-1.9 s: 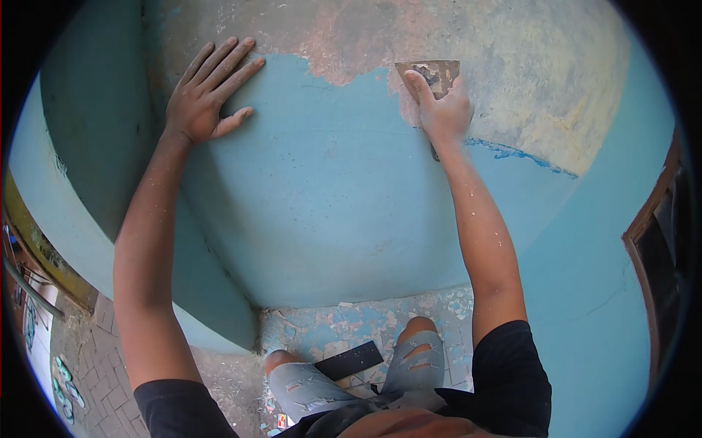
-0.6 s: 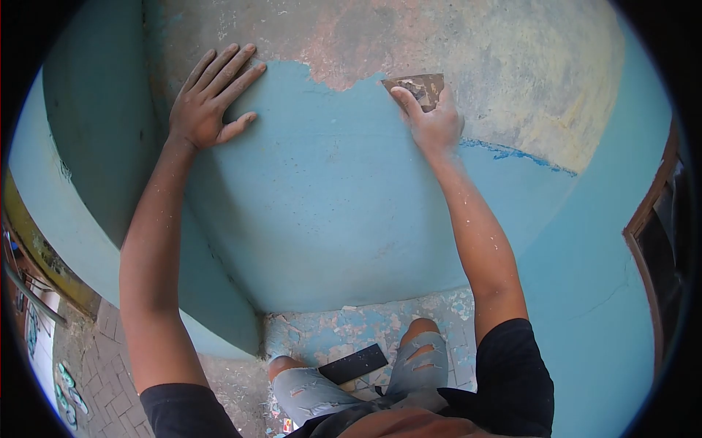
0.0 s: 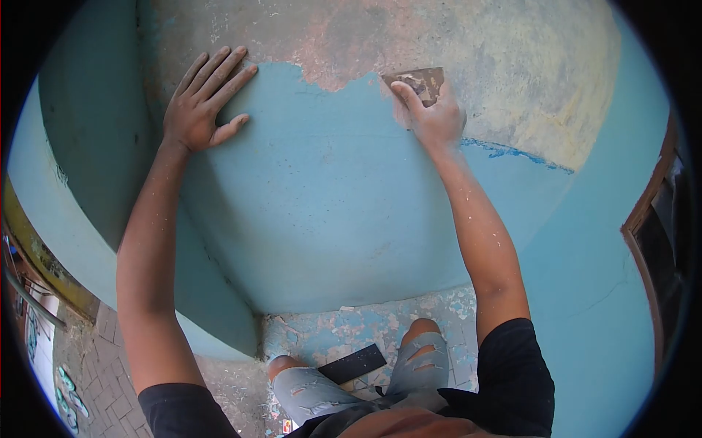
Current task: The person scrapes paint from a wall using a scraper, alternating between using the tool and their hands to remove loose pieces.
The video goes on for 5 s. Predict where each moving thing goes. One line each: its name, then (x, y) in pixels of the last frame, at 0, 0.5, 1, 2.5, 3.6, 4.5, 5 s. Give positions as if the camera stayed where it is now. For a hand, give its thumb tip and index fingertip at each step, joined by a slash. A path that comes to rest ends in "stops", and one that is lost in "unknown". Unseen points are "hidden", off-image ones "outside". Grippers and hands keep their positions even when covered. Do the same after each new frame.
metal paint scraper with green and black handle: (420, 85) (410, 86) (407, 90) (412, 84) (404, 88) (367, 168) (360, 345)
right hand: (396, 82)/(428, 89) (388, 84)/(421, 89) (381, 89)/(414, 93) (383, 82)/(416, 87) (377, 86)/(412, 91) (348, 177)/(374, 165) (352, 335)/(356, 344)

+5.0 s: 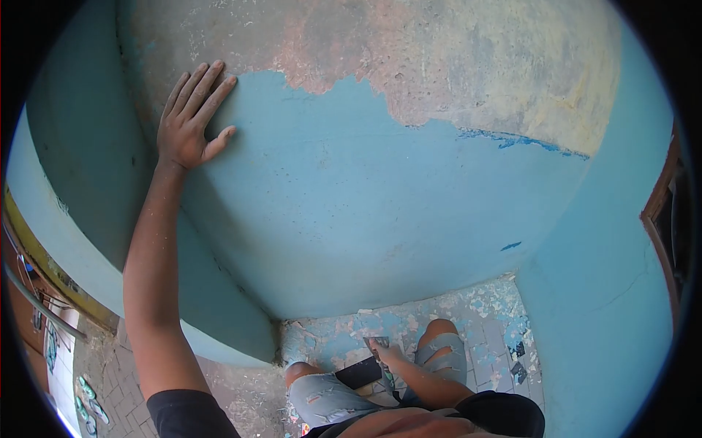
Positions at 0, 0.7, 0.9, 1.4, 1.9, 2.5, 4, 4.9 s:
metal paint scraper with green and black handle: (377, 348) (384, 371) (383, 370) (382, 370) (382, 367) stops
right hand: (369, 338)/(373, 347) (368, 374)/(388, 364) (369, 380)/(381, 368) (373, 376)/(377, 378) (372, 374)/(375, 371) (371, 363)/(378, 355) stops

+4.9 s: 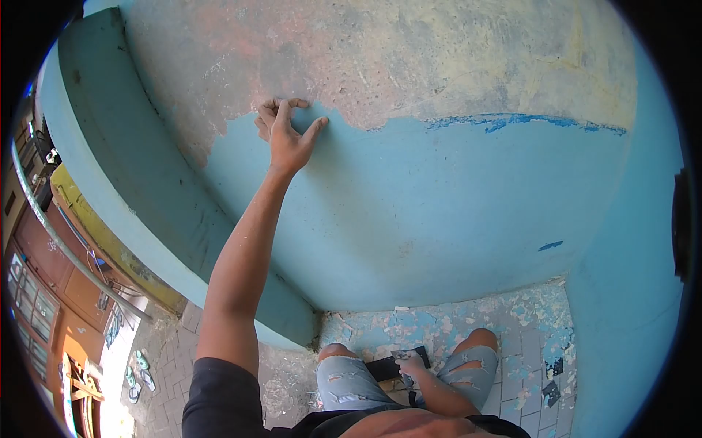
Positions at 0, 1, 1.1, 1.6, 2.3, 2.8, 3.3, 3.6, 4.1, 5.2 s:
metal paint scraper with green and black handle: (406, 359) (406, 358) (406, 358) (406, 358) (405, 358) (407, 285) (388, 129) (386, 113) (386, 114) (366, 103)
left hand: (325, 124)/(305, 105) (325, 123)/(303, 105) (325, 122)/(303, 104) (324, 123)/(304, 106) (323, 124)/(304, 108) (311, 138)/(302, 106) (317, 134)/(312, 90) (314, 128)/(308, 90) (296, 129)/(291, 93) (285, 146)/(292, 117)
right hand: (394, 361)/(402, 357) (394, 362)/(403, 355) (394, 361)/(403, 355) (395, 361)/(403, 356) (393, 363)/(403, 355) (406, 287)/(400, 288) (372, 140)/(407, 127) (368, 126)/(406, 112) (362, 124)/(400, 102) (356, 118)/(389, 88)

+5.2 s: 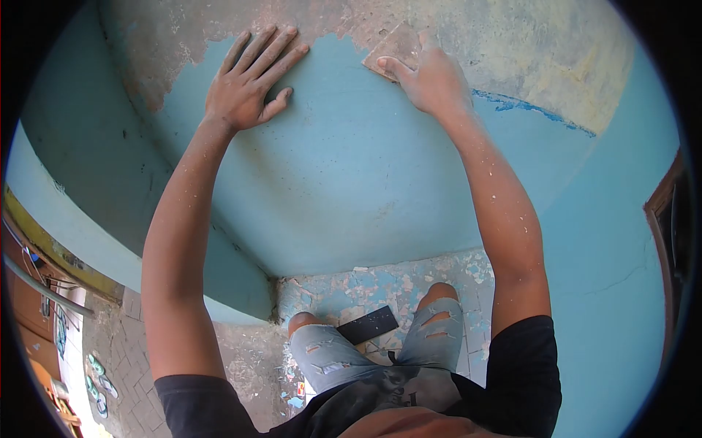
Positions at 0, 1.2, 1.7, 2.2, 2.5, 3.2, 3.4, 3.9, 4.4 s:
metal paint scraper with green and black handle: (398, 53) (400, 50) (404, 55) (409, 56) (402, 50) (393, 114) (392, 116) (387, 115) (376, 108)
left hand: (283, 82)/(308, 46) (272, 100)/(292, 63) (270, 101)/(288, 64) (264, 103)/(282, 64) (266, 104)/(281, 66) (258, 108)/(276, 70) stops
right hand: (387, 66)/(424, 44) (385, 61)/(428, 41) (386, 59)/(424, 44) (383, 59)/(425, 42) (388, 60)/(431, 37) (385, 142)/(392, 88) (383, 139)/(391, 89) (376, 138)/(385, 87) (368, 133)/(373, 81)

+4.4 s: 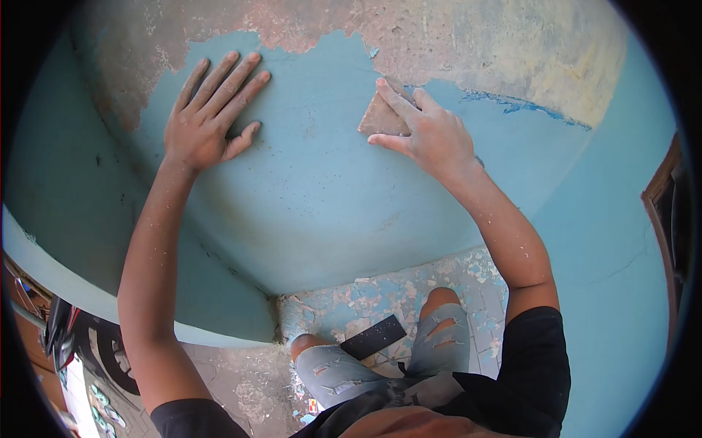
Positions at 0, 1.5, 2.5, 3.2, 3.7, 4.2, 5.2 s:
metal paint scraper with green and black handle: (385, 116) (368, 96) (356, 88) (360, 108) (340, 67) (411, 73) (418, 74)
right hand: (378, 145)/(381, 85) (354, 124)/(373, 63) (340, 119)/(363, 55) (342, 130)/(363, 69) (326, 99)/(353, 37) (407, 83)/(402, 68) (398, 46)/(437, 58)

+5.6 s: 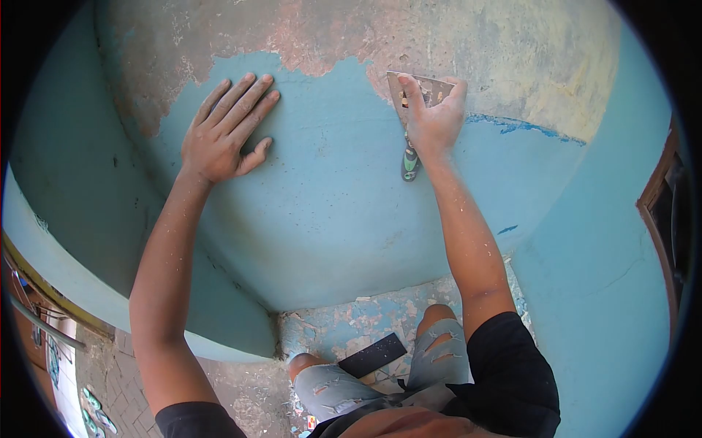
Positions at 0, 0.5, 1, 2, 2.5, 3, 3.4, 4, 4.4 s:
metal paint scraper with green and black handle: (420, 97) (413, 95) (419, 304) (395, 344) (396, 343) (391, 334) (386, 329) (469, 234) (453, 81)
left hand: (262, 133)/(276, 92) (260, 134)/(274, 91) (255, 127)/(262, 86) (355, 81)/(314, 46) (360, 93)/(334, 55) (364, 101)/(348, 56) (369, 106)/(354, 56) (274, 94)/(285, 40) (270, 112)/(282, 54)
right hand: (398, 75)/(435, 82) (387, 81)/(424, 79) (420, 281)/(415, 294) (392, 330)/(388, 335) (390, 327)/(385, 334) (385, 329)/(381, 336) (389, 329)/(382, 334) (466, 235)/(471, 229) (440, 90)/(457, 97)

